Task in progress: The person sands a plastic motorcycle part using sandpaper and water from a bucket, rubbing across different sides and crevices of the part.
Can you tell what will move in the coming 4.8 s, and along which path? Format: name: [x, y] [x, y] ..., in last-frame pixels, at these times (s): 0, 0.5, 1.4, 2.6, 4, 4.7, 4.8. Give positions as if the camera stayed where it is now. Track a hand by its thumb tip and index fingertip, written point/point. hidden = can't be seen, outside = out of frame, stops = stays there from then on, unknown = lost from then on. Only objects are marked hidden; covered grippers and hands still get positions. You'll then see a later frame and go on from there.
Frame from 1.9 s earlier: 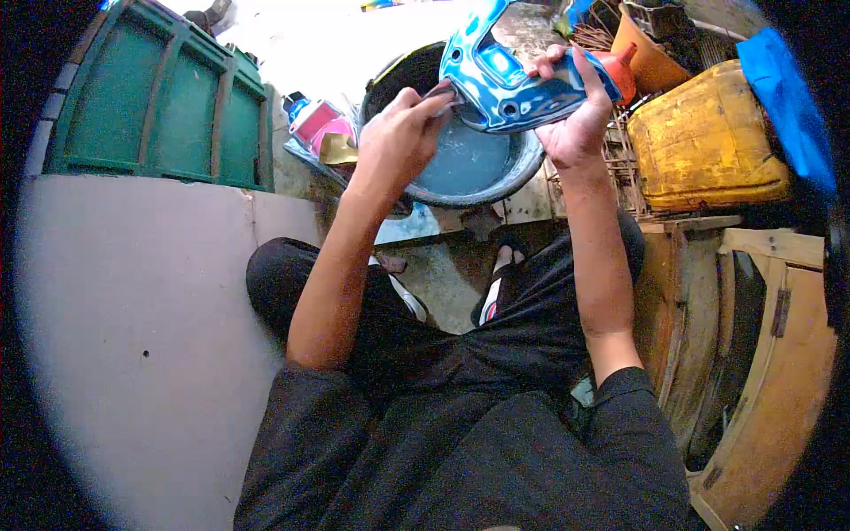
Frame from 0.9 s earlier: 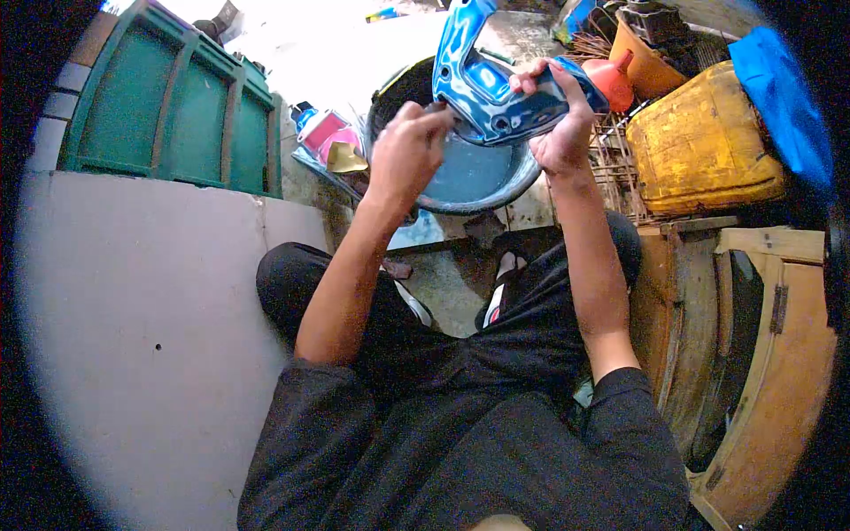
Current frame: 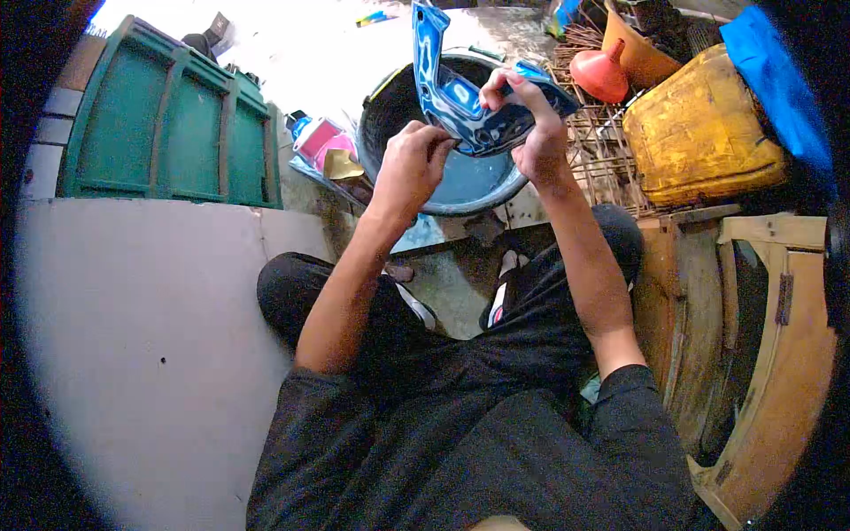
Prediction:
blue patterned plastic motorcycle part: [465, 114] [475, 100] [456, 113] [466, 119] [466, 117] [463, 115] [462, 110]
small folded piece of sandpaper: [452, 139] [429, 112] [438, 127] [447, 139] [447, 138] [445, 138] [430, 122]
left hand: [444, 137]/[444, 133] [427, 121]/[422, 118] [439, 134]/[437, 129] [439, 135]/[436, 130] [447, 146]/[446, 142] [443, 145]/[446, 139] [430, 130]/[432, 120]
right hand: [509, 78]/[492, 91] [528, 72]/[510, 87] [498, 88]/[487, 104] [583, 82]/[528, 77] [567, 92]/[520, 80] [573, 92]/[525, 77] [577, 85]/[534, 73]

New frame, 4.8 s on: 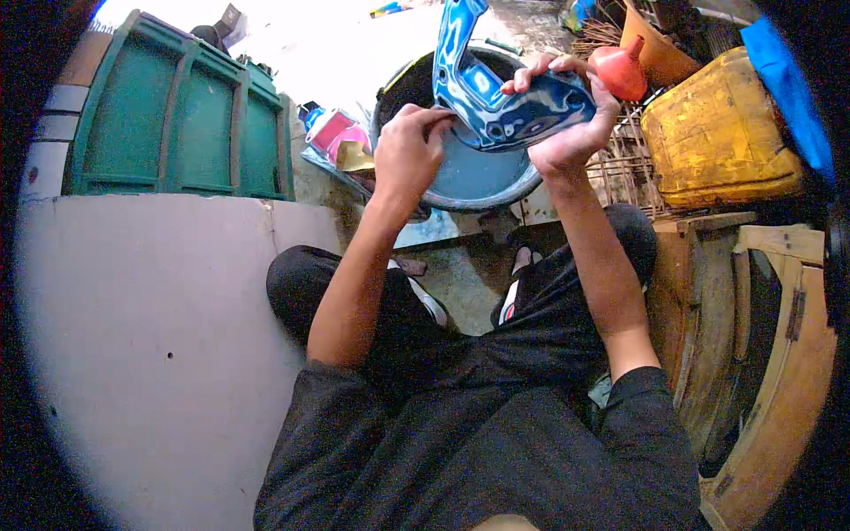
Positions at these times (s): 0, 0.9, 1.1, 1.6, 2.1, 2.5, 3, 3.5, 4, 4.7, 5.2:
blue patterned plastic motorcycle part: [479, 105] [487, 114] [486, 118] [481, 121] [482, 113] [480, 106] [495, 84] [500, 78] [492, 83] [497, 81] [500, 93]
small folded piece of sandpaper: [446, 115] [463, 136] [465, 136] [460, 138] [449, 124] [450, 125] [417, 90] [421, 75] [436, 86] [469, 106] [431, 86]
left hand: [446, 124]/[448, 114] [470, 140]/[465, 141] [469, 144]/[471, 149] [464, 143]/[464, 143] [448, 131]/[452, 128] [443, 130]/[444, 121] [421, 108]/[423, 94] [427, 93]/[431, 84] [434, 96]/[441, 88] [470, 112]/[477, 104] [445, 97]/[440, 77]
right hand: [599, 83]/[555, 68] [582, 107]/[533, 83] [570, 116]/[525, 91] [572, 115]/[528, 93] [593, 95]/[541, 76] [594, 80]/[546, 62] [618, 72]/[589, 53] [603, 77]/[584, 59] [590, 73]/[569, 56] [546, 61]/[504, 46] [571, 64]/[512, 43]

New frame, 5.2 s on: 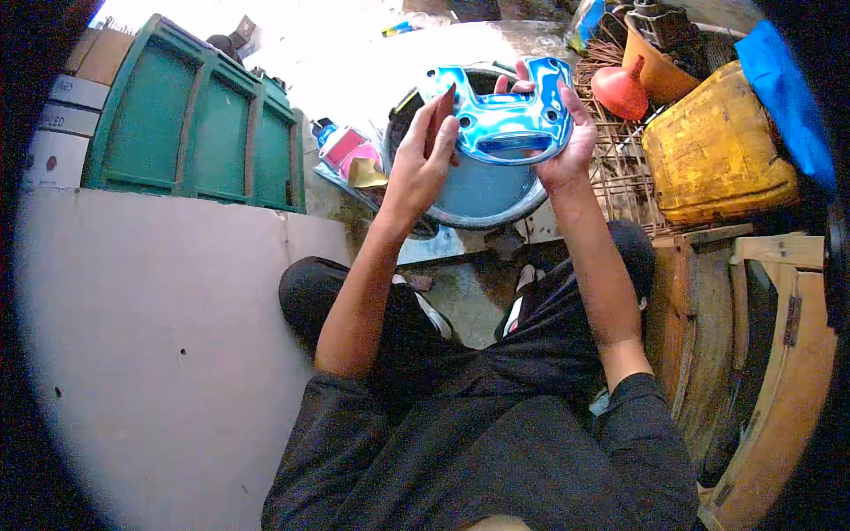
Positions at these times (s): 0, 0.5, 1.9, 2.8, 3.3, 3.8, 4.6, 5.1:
small folded piece of sandpaper: [441, 109] [456, 114] [495, 139] [458, 110] [464, 114] [462, 114] [461, 112] [465, 120]
left hand: [454, 120]/[449, 100] [468, 128]/[462, 103] [493, 155]/[497, 126] [460, 127]/[465, 110] [464, 125]/[470, 103] [465, 130]/[474, 112] [457, 124]/[465, 107] [465, 127]/[466, 110]
right hand: [570, 89]/[516, 68] [584, 85]/[547, 78] [573, 106]/[554, 103] stops

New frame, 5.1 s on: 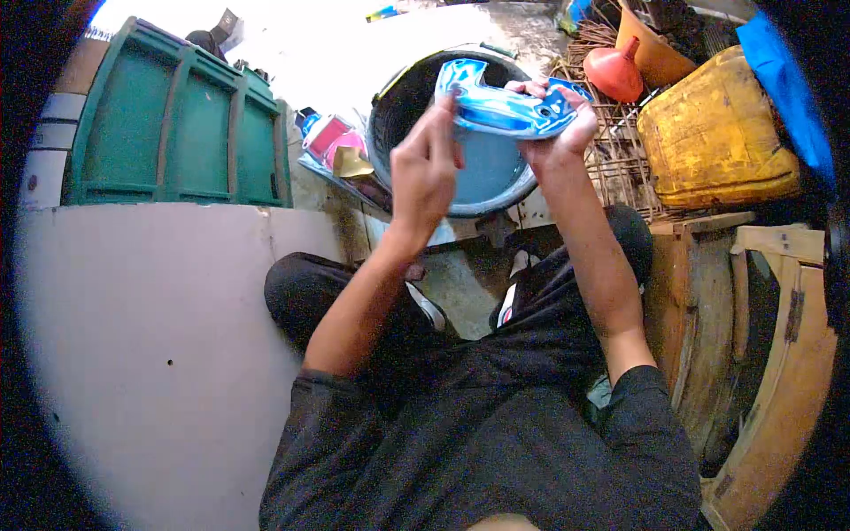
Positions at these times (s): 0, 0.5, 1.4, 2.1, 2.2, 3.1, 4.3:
small folded piece of sandpaper: [449, 104] [457, 107] [449, 101] [461, 109] [446, 105] [487, 114] [431, 84]
left hand: [449, 111]/[451, 92] [461, 126]/[464, 103] [448, 119]/[448, 97] [462, 121]/[462, 99] [448, 119]/[455, 110] [482, 136]/[482, 104] [431, 102]/[429, 78]
right hand: [567, 87]/[546, 85] [570, 87]/[550, 86] [563, 89]/[544, 88] [554, 93]/[534, 91] [551, 91]/[531, 90] [557, 97]/[543, 97] [546, 100]/[531, 97]

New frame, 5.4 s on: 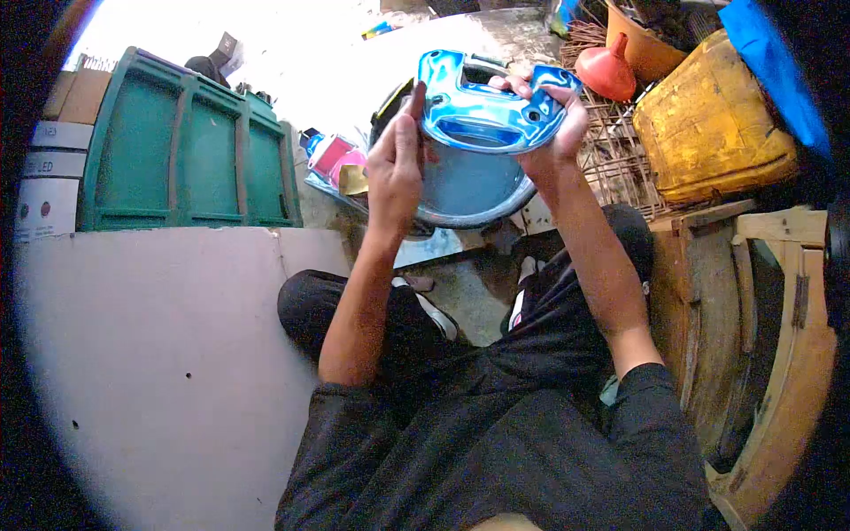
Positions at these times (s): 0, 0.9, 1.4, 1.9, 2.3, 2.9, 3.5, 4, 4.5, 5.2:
blue patterned plastic motorcycle part: [486, 112] [461, 102] [463, 95] [461, 102] [459, 99] [456, 105] [466, 99] [468, 107] stops
small folded piece of sandpaper: [417, 100] [408, 117] [479, 131] [406, 104] [466, 132] [464, 131] [444, 115] [387, 105] [359, 99] [367, 103]
left hand: [404, 113]/[417, 89] [425, 124]/[402, 96] [475, 158]/[479, 124] [419, 121]/[420, 92] [460, 152]/[469, 129] [445, 142]/[455, 122] [416, 118]/[429, 102] [387, 110]/[396, 97] [360, 103]/[362, 85] [377, 118]/[364, 95]
right hand: [555, 89]/[529, 77] [480, 96]/[463, 90] [491, 87]/[478, 80] [492, 86]/[481, 81] [496, 87]/[485, 83] [489, 92]/[481, 87] [494, 92]/[484, 87] [495, 91]/[485, 88] [495, 95]/[486, 91] [485, 93]/[473, 86]

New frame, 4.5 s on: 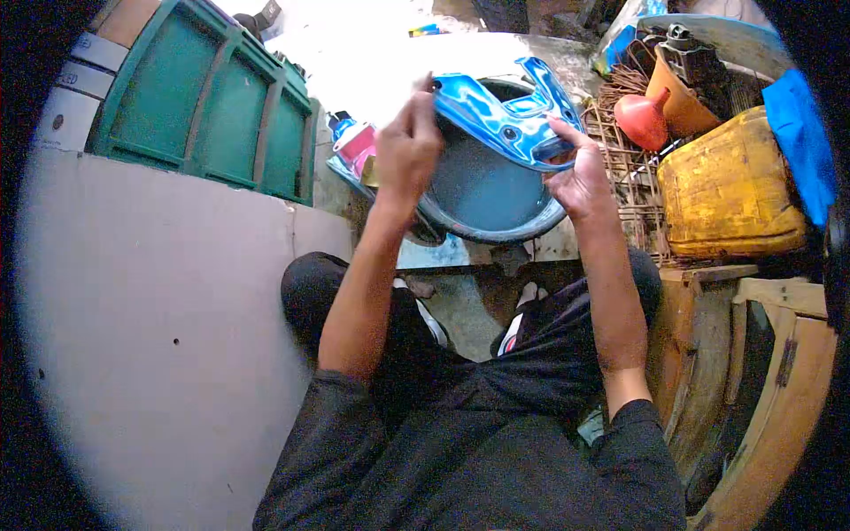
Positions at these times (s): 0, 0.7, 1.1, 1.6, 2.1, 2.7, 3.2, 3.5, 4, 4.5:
small folded piece of sandpaper: [424, 90] [433, 97] [399, 93] [430, 108] [464, 137] [451, 103] [444, 102] [445, 97] [454, 100] [470, 115]
left hand: [426, 95]/[428, 78] [441, 114]/[432, 88] [417, 98]/[411, 76] [449, 126]/[432, 97] [485, 141]/[463, 107] [490, 137]/[452, 97] [479, 122]/[437, 99] [485, 125]/[439, 96] [487, 129]/[452, 98] [510, 157]/[468, 117]
right hand: [553, 121]/[543, 115] [549, 118]/[535, 108] [550, 119]/[530, 110] [534, 128]/[521, 122] [543, 126]/[535, 115] [533, 129]/[529, 117] [512, 146]/[506, 144] [512, 143]/[505, 143] [514, 142]/[509, 137] [522, 134]/[519, 125]

